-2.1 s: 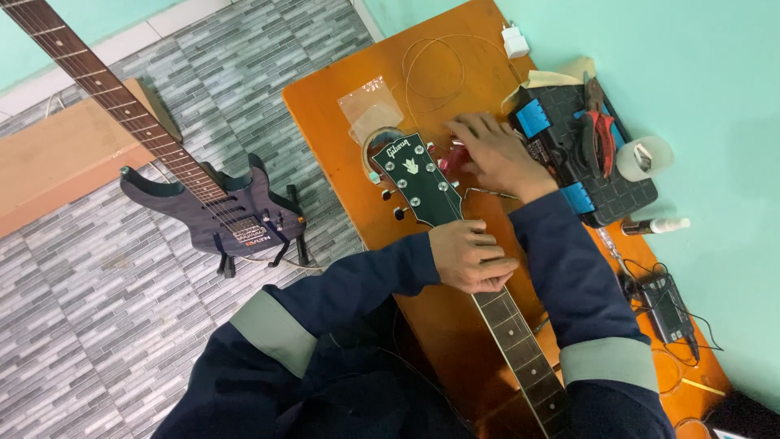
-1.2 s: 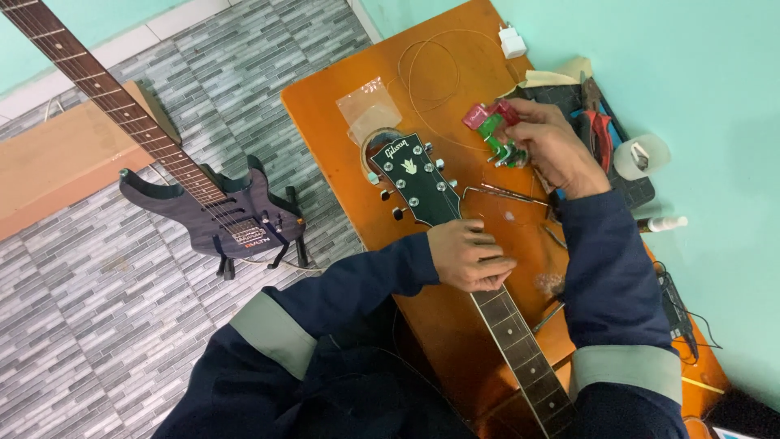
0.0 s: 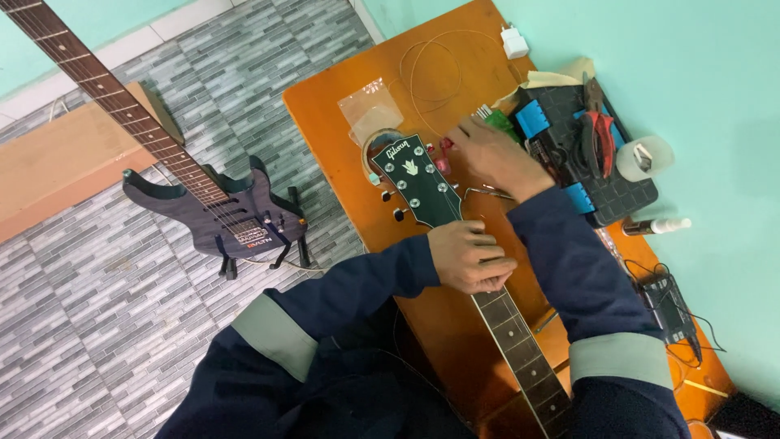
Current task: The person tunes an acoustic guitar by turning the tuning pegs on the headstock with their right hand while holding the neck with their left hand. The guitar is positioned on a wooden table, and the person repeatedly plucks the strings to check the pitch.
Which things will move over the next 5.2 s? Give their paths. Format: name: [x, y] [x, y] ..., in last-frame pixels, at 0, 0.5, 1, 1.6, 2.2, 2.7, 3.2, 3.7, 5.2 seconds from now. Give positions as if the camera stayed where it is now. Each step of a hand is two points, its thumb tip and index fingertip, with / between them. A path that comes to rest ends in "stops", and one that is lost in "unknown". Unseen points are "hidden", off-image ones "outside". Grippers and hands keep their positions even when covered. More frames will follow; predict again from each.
red string winder: [444, 154] [447, 170] [442, 158] [449, 171] hidden hidden [450, 167] stops
left hand: [504, 272]/[500, 270] [507, 276]/[511, 270] [510, 272]/[517, 265] [504, 276]/[490, 269] [464, 173]/[459, 167] [471, 226]/[472, 217] [488, 239]/[469, 227] [494, 265]/[478, 251] [497, 347]/[528, 264]
right hand: [461, 151]/[455, 145] [478, 181]/[458, 177] [464, 165]/[440, 154] [473, 188]/[455, 169] [468, 181]/[467, 169] [466, 190]/[465, 179] [460, 187]/[448, 159] [467, 186]/[450, 156] [474, 182]/[456, 173]

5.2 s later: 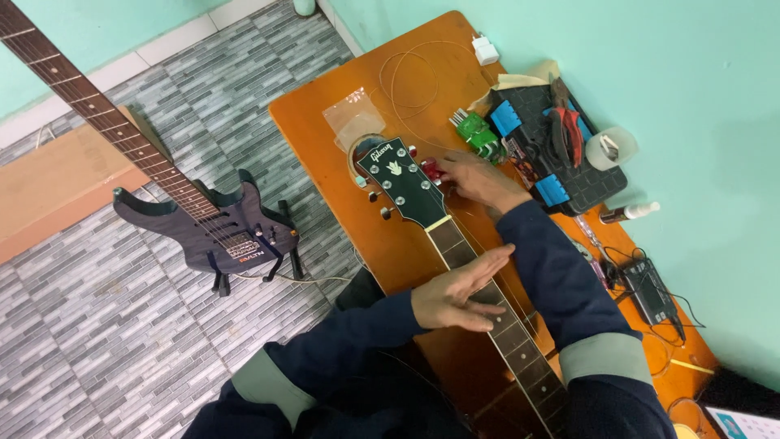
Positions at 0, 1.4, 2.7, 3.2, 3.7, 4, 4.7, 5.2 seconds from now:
red string winder: [434, 172] [434, 170] [427, 165] [422, 155] [428, 151] [430, 169] [431, 167] [428, 154]
right hand: [457, 183]/[440, 175] [446, 181]/[441, 173] [444, 173]/[428, 172] [425, 158]/[423, 157] [439, 151]/[425, 144] [459, 182]/[433, 172] [457, 174]/[438, 175] [440, 146]/[428, 148]

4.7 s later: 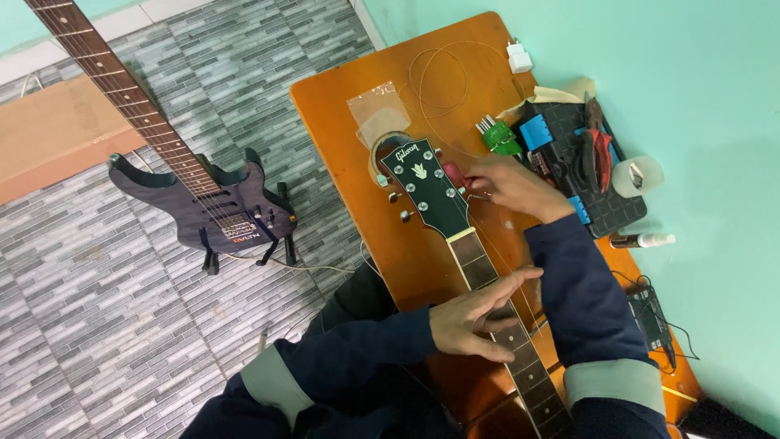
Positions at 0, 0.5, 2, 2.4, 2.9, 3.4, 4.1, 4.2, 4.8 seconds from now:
red string winder: [455, 176] [453, 161] [450, 164] [458, 160] [459, 171] [456, 176] [518, 110] [567, 114] [579, 309]
left hand: [512, 359]/[540, 273] [517, 360]/[544, 272] [519, 354]/[545, 272] [520, 352]/[546, 271] [519, 352]/[546, 271] [518, 352]/[544, 270] [515, 347]/[539, 283] [512, 338]/[543, 302] [521, 363]/[528, 326]
right hand: [480, 186]/[461, 185] [465, 155]/[453, 155] [454, 172]/[440, 167] [473, 156]/[465, 161] [478, 174]/[470, 176] [470, 188]/[461, 190] [523, 133]/[514, 131] [559, 142]/[546, 142] [602, 302]/[587, 288]

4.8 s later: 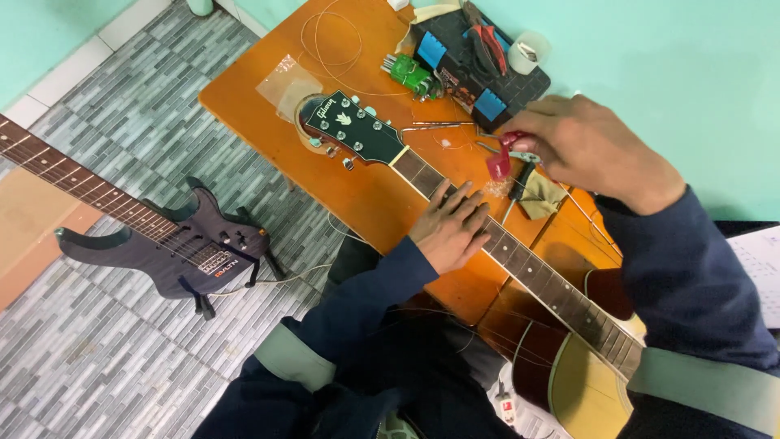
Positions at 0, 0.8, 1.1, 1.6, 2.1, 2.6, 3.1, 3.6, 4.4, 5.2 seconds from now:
red string winder: [503, 156] [398, 114] [400, 103] [395, 115] [390, 122] [393, 118] [394, 123] [397, 124] [394, 111] [395, 123]
left hand: [489, 237]/[485, 207] [490, 232]/[488, 208] [490, 231]/[486, 209] [491, 231]/[485, 211] [488, 233]/[481, 210] [484, 231]/[482, 209] [486, 231]/[486, 197] [488, 231]/[485, 199] [491, 220]/[496, 200] [488, 239]/[512, 202]
right hand: [518, 141]/[502, 136] [402, 110]/[395, 106] [404, 102]/[395, 98] [404, 117]/[395, 110] [402, 120]/[386, 119] [411, 113]/[397, 116] [404, 125]/[399, 129] [410, 123]/[405, 131] [401, 104]/[395, 111] [403, 124]/[402, 133]

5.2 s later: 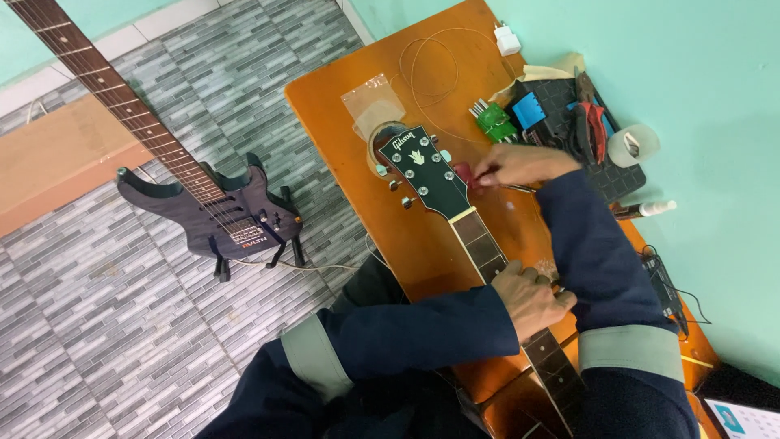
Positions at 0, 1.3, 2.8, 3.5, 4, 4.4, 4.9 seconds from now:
red string winder: [468, 176] [480, 174] [465, 157] [478, 159] [466, 174] stops
left hand: [524, 323]/[563, 297] [556, 302]/[554, 305] [529, 311]/[551, 305] [522, 324]/[557, 299] [517, 352]/[553, 302] [526, 312]/[548, 308] [531, 308]/[548, 310]
right hand: [476, 180]/[471, 186] [482, 160]/[478, 166] [480, 154]/[464, 151] [503, 159]/[483, 155] [482, 179]/[472, 180] [478, 177]/[468, 180] [483, 173]/[472, 174]

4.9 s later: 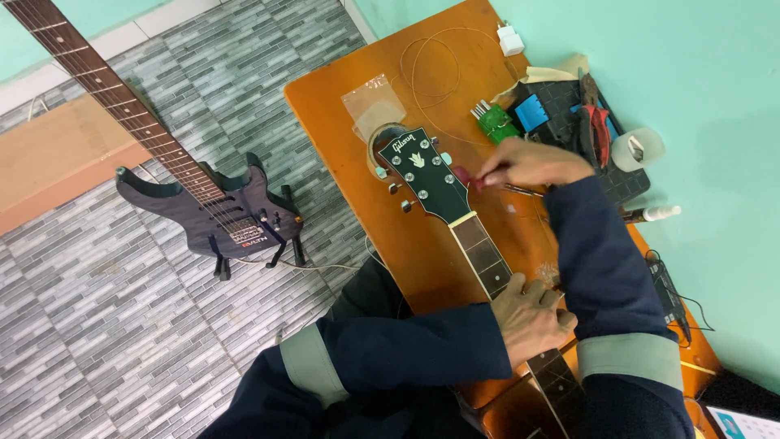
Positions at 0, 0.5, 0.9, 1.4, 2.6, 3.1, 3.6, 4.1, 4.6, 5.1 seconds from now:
red string winder: [468, 179] [470, 175] [473, 178] [464, 164] [465, 171] [473, 171] [463, 162] [459, 162] [466, 167] [468, 158]
left hand: [532, 316]/[549, 319] [533, 315]/[555, 317] [542, 311]/[568, 320] [540, 310]/[566, 324] [552, 315]/[570, 333] [520, 330]/[535, 306] [508, 290]/[498, 304] [509, 294]/[502, 310] [497, 292]/[492, 310] [500, 294]/[492, 312]
right hand: [485, 179]/[474, 179] [485, 170]/[474, 172] [487, 176]/[478, 182] [478, 158]/[468, 156] [475, 167]/[479, 177] [476, 162]/[479, 169] [472, 150]/[465, 151] [466, 152]/[463, 155] [472, 157]/[475, 166] [477, 147]/[471, 149]

